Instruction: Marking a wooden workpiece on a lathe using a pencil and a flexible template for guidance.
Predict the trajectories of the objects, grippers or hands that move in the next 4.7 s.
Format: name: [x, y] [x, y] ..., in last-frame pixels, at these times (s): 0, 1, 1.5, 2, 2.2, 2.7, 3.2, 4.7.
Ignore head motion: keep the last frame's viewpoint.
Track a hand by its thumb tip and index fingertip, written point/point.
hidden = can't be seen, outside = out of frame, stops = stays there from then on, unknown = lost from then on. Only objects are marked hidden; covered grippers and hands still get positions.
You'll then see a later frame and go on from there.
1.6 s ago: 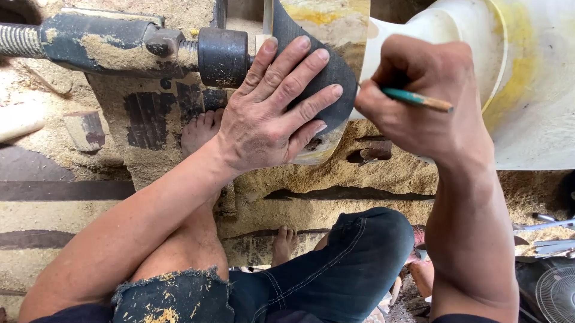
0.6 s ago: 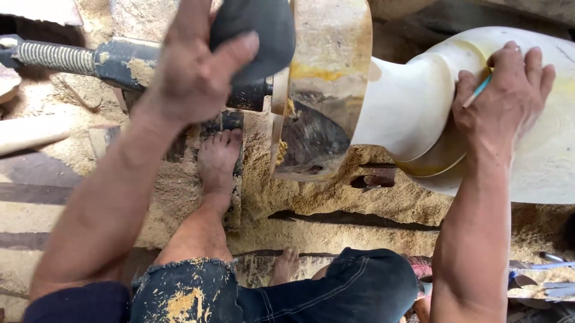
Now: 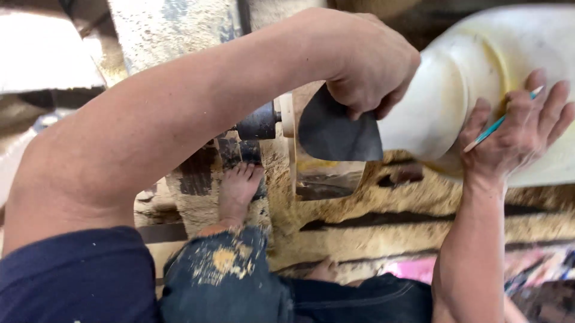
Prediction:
teal pencil: [496, 125] [392, 211] [404, 207] [398, 216] [396, 214] [395, 216] [395, 215] [388, 218]
dark flexible template: [340, 127] [339, 138] [339, 144] [341, 145] [339, 145] [339, 144] [337, 142] [341, 113]
large turned wooden vase: [458, 99] [456, 83] stops
left hand: [343, 111]/[374, 119] [323, 156]/[373, 115] [321, 155]/[374, 118] [325, 159]/[357, 115] [330, 153]/[357, 113] [328, 145]/[353, 110] [331, 140]/[358, 108] [367, 162]/[365, 138]
right hand: [483, 100]/[507, 100] [357, 174]/[383, 185] [359, 176]/[387, 182] [357, 178]/[388, 188] [358, 179]/[389, 187] [358, 176]/[389, 188] [358, 174]/[389, 188] [365, 182]/[385, 189]

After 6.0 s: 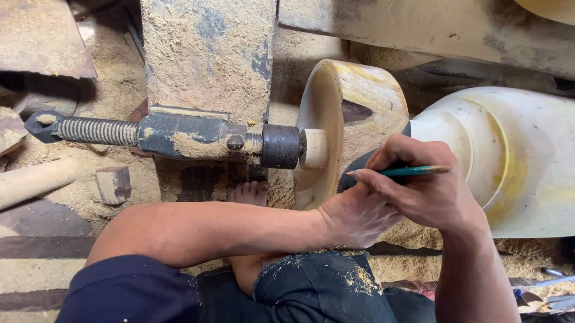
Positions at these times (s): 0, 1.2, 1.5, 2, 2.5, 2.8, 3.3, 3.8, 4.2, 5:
teal pencil: [402, 171] [389, 159] [388, 163] [393, 155] [401, 146] [415, 139] [446, 122] [458, 113] [448, 123] [555, 127]
dark flexible template: [368, 170] [365, 179] [366, 180] [367, 182] [367, 180] [370, 178] [378, 172] [380, 171] [378, 170] [385, 160]
large turned wooden vase: [476, 157] [476, 157] [476, 157] [476, 157] [476, 157] [476, 157] [476, 157] [476, 157] [476, 157] [496, 163]
left hand: [385, 220]/[406, 200] [389, 221]/[417, 199] [388, 218]/[413, 198] [391, 218]/[418, 195] [391, 217]/[414, 193] [393, 218]/[415, 188] [397, 214]/[411, 186] [400, 212]/[413, 182] [398, 212]/[412, 185] [379, 213]/[413, 186]
right hand: [358, 178]/[376, 176] [350, 172]/[375, 177] [348, 174]/[375, 177] [349, 167]/[375, 173] [359, 154]/[385, 162] [373, 145]/[401, 153] [401, 127]/[428, 136] [416, 117]/[442, 128] [411, 124]/[436, 133] [535, 93]/[524, 90]

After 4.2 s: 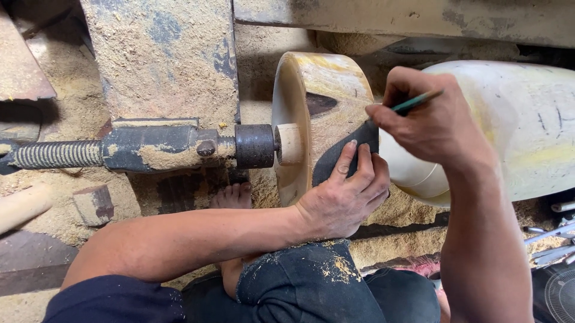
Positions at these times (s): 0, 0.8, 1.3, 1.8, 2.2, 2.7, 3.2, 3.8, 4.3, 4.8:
teal pencil: [407, 104] [509, 96] [509, 116] [513, 156] [437, 191] [401, 179] stops
dark flexible template: [349, 159] [354, 148] [309, 150] [320, 136] [342, 160] [345, 160] [343, 157] [341, 155] [341, 156] [347, 162]
large turned wooden vase: [467, 133] [459, 137] [452, 138] [447, 141] [436, 142] stops
left hand: [372, 198]/[382, 169] [354, 201]/[384, 170] [329, 159]/[314, 123] [302, 95]/[298, 100] [328, 129]/[313, 124] [328, 155]/[310, 119] [313, 213]/[305, 216] [311, 214]/[306, 225] [309, 214]/[304, 221] [327, 173]/[314, 139]
right hand: [373, 109]/[397, 116] [487, 65]/[478, 63] [479, 110]/[507, 98] [490, 138]/[512, 136] [409, 179]/[433, 162] [366, 178]/[389, 159] stops

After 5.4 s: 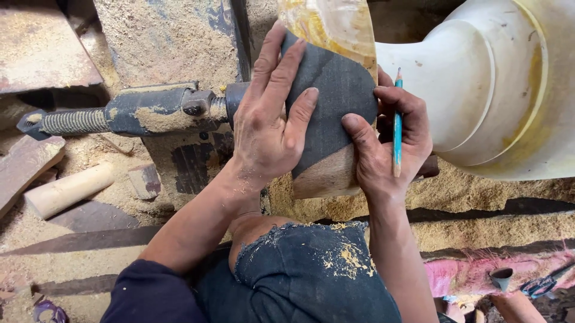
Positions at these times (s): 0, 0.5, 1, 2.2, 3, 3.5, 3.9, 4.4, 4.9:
teal pencil: [397, 122] [389, 135] [371, 177] [453, 169] [330, 57] [324, 63] [376, 97] [411, 142] [399, 130]
dark flexible template: [328, 100] [329, 106] [322, 137] [322, 140] [304, 129] [303, 132] [318, 133] stops
left hand: [311, 91]/[299, 45] [307, 103]/[295, 54] [303, 140]/[288, 98] [345, 150]/[304, 94] [338, 147]/[294, 108] [341, 146]/[298, 106] [345, 146]/[303, 108] stops
right hand: [350, 118]/[381, 95] [339, 138]/[379, 103] [326, 171]/[367, 146] [419, 155]/[427, 129] [296, 62]/[295, 64] [291, 63]/[292, 67] [343, 95]/[343, 102] [377, 127]/[374, 127] [365, 118]/[366, 120]

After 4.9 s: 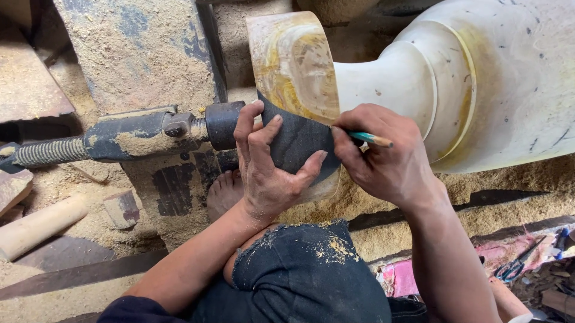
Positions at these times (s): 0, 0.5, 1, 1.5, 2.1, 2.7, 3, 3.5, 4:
teal pencil: [362, 136] [357, 138] [289, 102] [332, 89] [363, 211] [355, 212] [357, 208] [350, 218] [350, 215]
right hand: [334, 128]/[335, 130] [331, 130]/[334, 134] [289, 107]/[302, 115] [307, 97]/[319, 99] [352, 188]/[359, 192] [344, 185]/[349, 191] [349, 182]/[352, 189] [340, 189]/[345, 197] [338, 191]/[342, 196]

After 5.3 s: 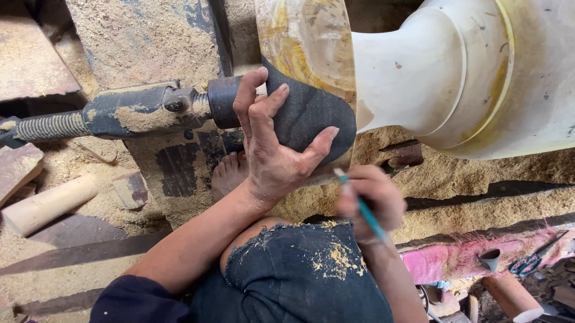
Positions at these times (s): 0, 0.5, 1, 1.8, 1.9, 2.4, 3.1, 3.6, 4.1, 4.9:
teal pencil: [362, 206] [545, 112] [525, 115] [398, 200] stops
dark flexible template: [307, 118] [206, 79] outside [333, 138] [330, 137] [333, 133] [330, 128] [328, 129] [330, 134] [327, 109]
large turned wooden vase: [458, 74] [466, 75] [466, 64] [464, 84] stops
left hand: [330, 132]/[284, 92] [206, 83]/[112, 1] outside [366, 115]/[356, 119] [347, 119]/[349, 116] [310, 138]/[347, 104] [312, 116]/[336, 95] [332, 105]/[333, 99] [342, 114]/[338, 92] [355, 149]/[354, 124]
right hand: [340, 188]/[350, 189] [516, 83]/[562, 60] [489, 95]/[529, 93] [358, 164]/[396, 169] [351, 160]/[389, 169] [357, 161]/[396, 171] [360, 158]/[396, 175] [357, 159]/[397, 171] [360, 159]/[394, 175] [365, 164]/[389, 179]

